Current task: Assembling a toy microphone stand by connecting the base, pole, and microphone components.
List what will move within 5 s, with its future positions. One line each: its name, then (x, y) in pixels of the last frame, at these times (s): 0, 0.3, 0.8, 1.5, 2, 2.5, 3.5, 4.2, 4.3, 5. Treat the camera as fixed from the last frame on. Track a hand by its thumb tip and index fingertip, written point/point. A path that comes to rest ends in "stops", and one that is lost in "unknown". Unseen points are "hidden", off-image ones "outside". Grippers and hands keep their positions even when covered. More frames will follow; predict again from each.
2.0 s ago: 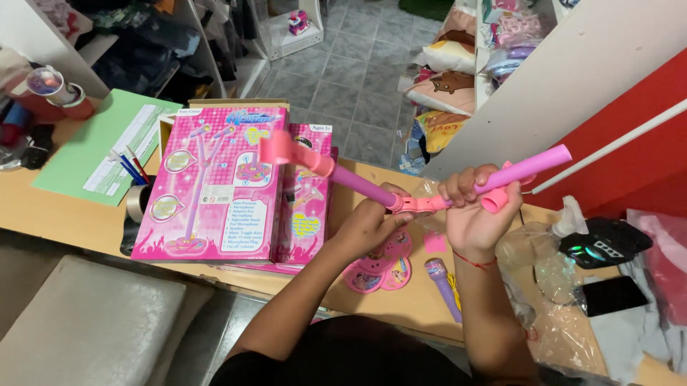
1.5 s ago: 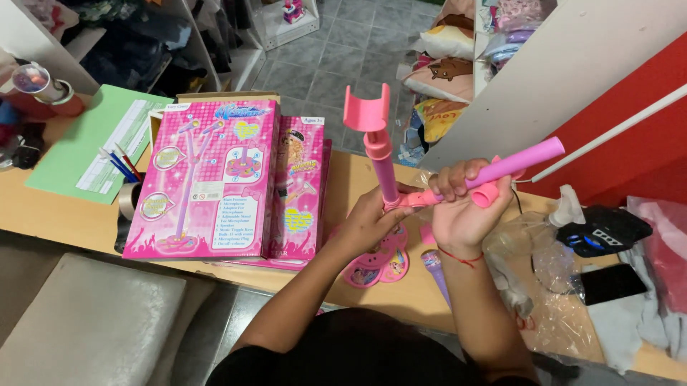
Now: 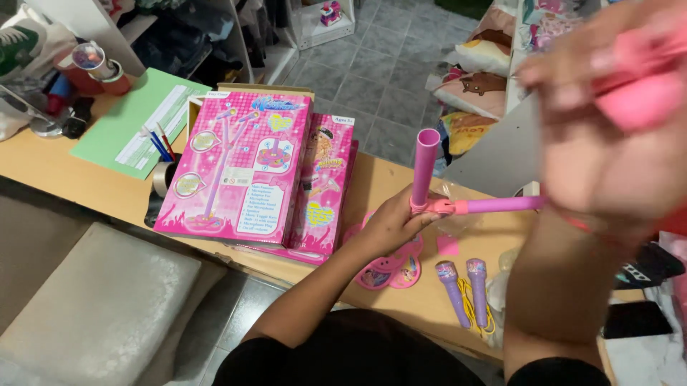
pink telescopic stand pole: hidden hidden (405, 232) (405, 232) (405, 230) (410, 220) (440, 184) (472, 178) (479, 182) (456, 206)
pink heart-shaped Y connector: (438, 206) (438, 206) (428, 212) (432, 212) (423, 211) (444, 194) (537, 102) outside outside (525, 280)
short purple-pink tube: (424, 168) (417, 167) (390, 171) (397, 170) (379, 169) (378, 150) outside (552, 101) (553, 114) (559, 191)
short purple-pink tube: (505, 204) (494, 203) (522, 206) (526, 206) (518, 205) (538, 168) outside outside outside (646, 345)
pink microphone holder clip: (644, 102) (602, 216) (418, 296) (417, 301) stops
pink microphone holder clip: (644, 51) (662, 183) (494, 272) (423, 309) (432, 307) stops
left hand: (441, 216)/(443, 201) (435, 215)/(437, 200) (416, 244)/(412, 211) (404, 244)/(404, 216) (417, 237)/(415, 213) (425, 231)/(420, 219) (427, 231)/(427, 203) (482, 179)/(478, 194) (486, 181)/(483, 195) (533, 268)/(520, 226)
right hand: (555, 105)/(547, 108) (577, 225)/(569, 213) (416, 304)/(428, 286) (411, 308)/(431, 290) (423, 294)/(437, 273) (454, 199)/(440, 189) (561, 104)/(562, 94) outside outside (541, 301)/(539, 283)

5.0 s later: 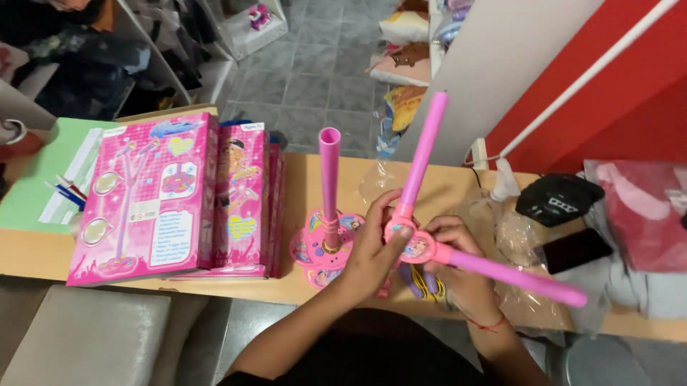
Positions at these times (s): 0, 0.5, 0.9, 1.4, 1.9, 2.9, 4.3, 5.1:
pink heart-shaped Y connector: (411, 242) (436, 257) (425, 250) (466, 300) (366, 333) (370, 223) stops
short purple-pink tube: (423, 150) (484, 198) (439, 172) (514, 314) (532, 301) (477, 283) (466, 317) (451, 304)
short purple-pink tube: (517, 278) (490, 316) (548, 300) (479, 286) (514, 281) (497, 280) (441, 293) hidden
pink microphone holder clip: (367, 283) (367, 283) (367, 283) (367, 283) (367, 283) hidden (398, 296) (414, 280)
left hand: (408, 230)/(399, 191) (430, 252)/(431, 222) (417, 231)/(414, 209) (470, 308)/(452, 290) (367, 295)/(367, 303) (385, 283)/(378, 276) (421, 297)/(412, 290) (414, 249)/(410, 254)
right hand: (430, 258)/(431, 241) (459, 299)/(470, 311) (552, 302)/(544, 291) (477, 312)/(479, 320) (516, 303)/(507, 276) (502, 263)/(481, 265) (436, 308)/(433, 308) (432, 301)/(425, 289)

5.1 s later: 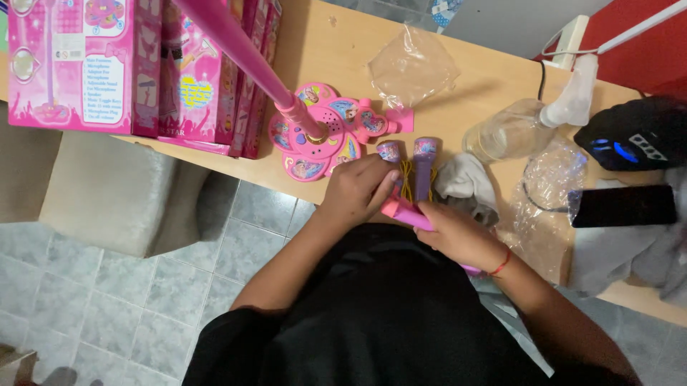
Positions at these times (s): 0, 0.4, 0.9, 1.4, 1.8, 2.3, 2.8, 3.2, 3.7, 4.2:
pink telescopic stand pole: (263, 75) (263, 75) (263, 75) (263, 75) (263, 75) (275, 51) (345, 79) (333, 85) (304, 68) (324, 101)
short purple-pink tube: (435, 234) (451, 247) (460, 271) (437, 227) (404, 209) (360, 195) (313, 180) stops
short purple-pink tube: hidden hidden (454, 250) (452, 233) (415, 229) (380, 198) (350, 195) (322, 192) stops
pink microphone holder clip: (391, 207) (402, 214) (415, 188) (430, 157) (397, 164) hidden hidden hidden hidden hidden
pink microphone holder clip: hidden hidden (422, 235) (458, 175) (441, 157) (393, 134) (385, 138) (379, 142) stops
left hand: (396, 174)/(393, 177) (417, 185)/(409, 187) (438, 194)/(429, 197) (382, 179)/(381, 158) (390, 207)/(394, 177) (309, 132)/(279, 94) (326, 139)/(326, 122) (319, 137)/(313, 100) stops
right hand: (411, 229)/(411, 212) (424, 236)/(429, 231) (418, 253)/(424, 252) (424, 202)/(426, 201) (387, 228)/(390, 226) (365, 196)/(400, 153) (317, 165)/(343, 130) (281, 125)/(289, 123) (271, 112)/(281, 119) (291, 126)/(291, 128)

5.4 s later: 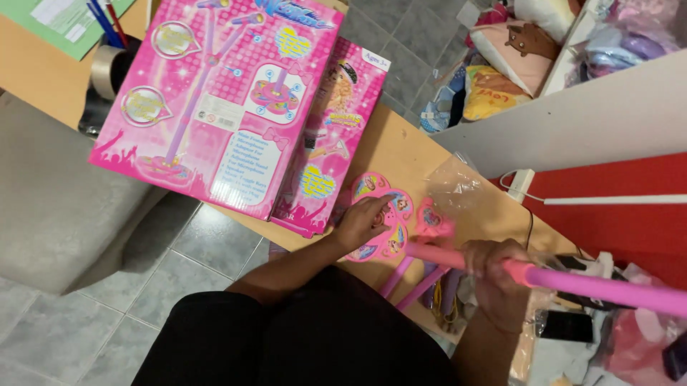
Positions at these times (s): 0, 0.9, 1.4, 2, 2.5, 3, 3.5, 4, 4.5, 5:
pink telescopic stand pole: (531, 274) (516, 277) (432, 279) (441, 271) (446, 288) (461, 328) (457, 319) outside (545, 374) outside
left hand: (388, 228)/(395, 198) (408, 291)/(407, 299) (398, 276)/(402, 288) (389, 237)/(414, 256) (373, 229)/(405, 236) (405, 281)/(419, 290) (418, 325)/(426, 296) outside (494, 375)/(492, 369) (446, 360)/(439, 357)
right hand: (493, 264)/(493, 272) outside (504, 238)/(486, 230) (517, 266)/(511, 264) (507, 298)/(499, 309) (514, 340)/(506, 345) (483, 331)/(494, 337) (504, 326)/(507, 329) (541, 329)/(546, 336) (535, 372)/(537, 352)

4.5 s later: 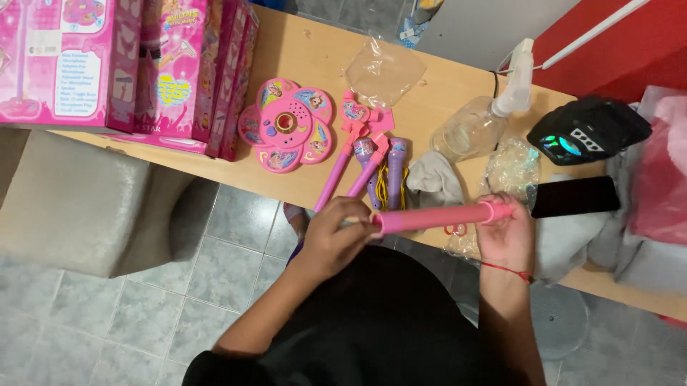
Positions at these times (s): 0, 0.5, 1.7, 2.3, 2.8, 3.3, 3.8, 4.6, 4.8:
pink telescopic stand pole: (440, 217) (426, 239) (492, 321) (595, 348) (674, 320) (622, 248) (601, 266) (401, 297) (358, 284)
long clear plastic bag: (505, 177) (505, 177) (514, 215) (534, 278) (455, 230) (416, 221) (355, 199) (290, 223) (284, 229)
left hand: (376, 231)/(377, 227) (376, 248)/(374, 249) (489, 254)/(499, 246) (480, 265)/(486, 267) (372, 186)/(377, 191) (328, 192)/(338, 199) (261, 178)/(274, 184) (222, 162)/(230, 174) (226, 179)/(235, 182)
right hand: (508, 196)/(515, 203) (482, 238)/(488, 217) (490, 385)/(489, 377) (514, 346)/(521, 345) (533, 283)/(551, 293) (500, 271)/(511, 275) (504, 271)/(524, 270) (441, 332)/(440, 330) (399, 330)/(398, 329)

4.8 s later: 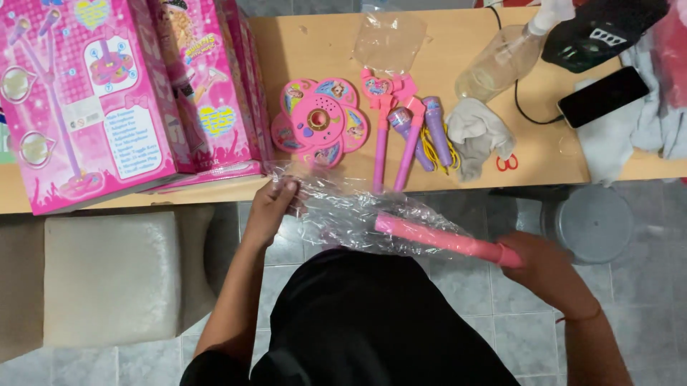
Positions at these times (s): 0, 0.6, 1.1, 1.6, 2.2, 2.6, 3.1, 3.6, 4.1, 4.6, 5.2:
pink telescopic stand pole: (448, 240) (388, 260) (360, 255) (349, 236) (342, 194) (307, 188) (317, 167) (324, 154) (326, 167) (317, 170) (310, 170)
short purple-pink tube: (407, 159) (407, 159) (407, 159) (407, 159) (407, 159) (417, 161) (422, 128) (367, 89) (348, 139) hidden hidden
pink microphone holder clip: (415, 110) (415, 110) (415, 110) (415, 110) (415, 110) (412, 108) (453, 57) (445, 26) (368, 100) (341, 165) (338, 164)
long clear plastic bag: (360, 214) (344, 234) (331, 229) (369, 232) (353, 187) (322, 182) (336, 163) (341, 148) (340, 158) (331, 166) (334, 174)
left hand: (293, 185)/(299, 186) (276, 228)/(237, 184) (378, 273)/(377, 246) (365, 260)/(369, 212) (366, 224)/(353, 191) (336, 200)/(320, 173) (336, 185)/(325, 166) (339, 177)/(322, 147) (340, 182)/(322, 152) (333, 188)/(311, 152) (328, 190)/(298, 153)
right hand: (506, 266)/(505, 265) (431, 284)/(429, 263) (401, 265)/(393, 237) (389, 261)/(397, 254) (392, 217)/(386, 170) (409, 120)/(422, 89) (446, 82)/(454, 37) (435, 27)/(445, 7) (373, 108)/(356, 103) (352, 174)/(319, 152) (361, 178)/(344, 148)

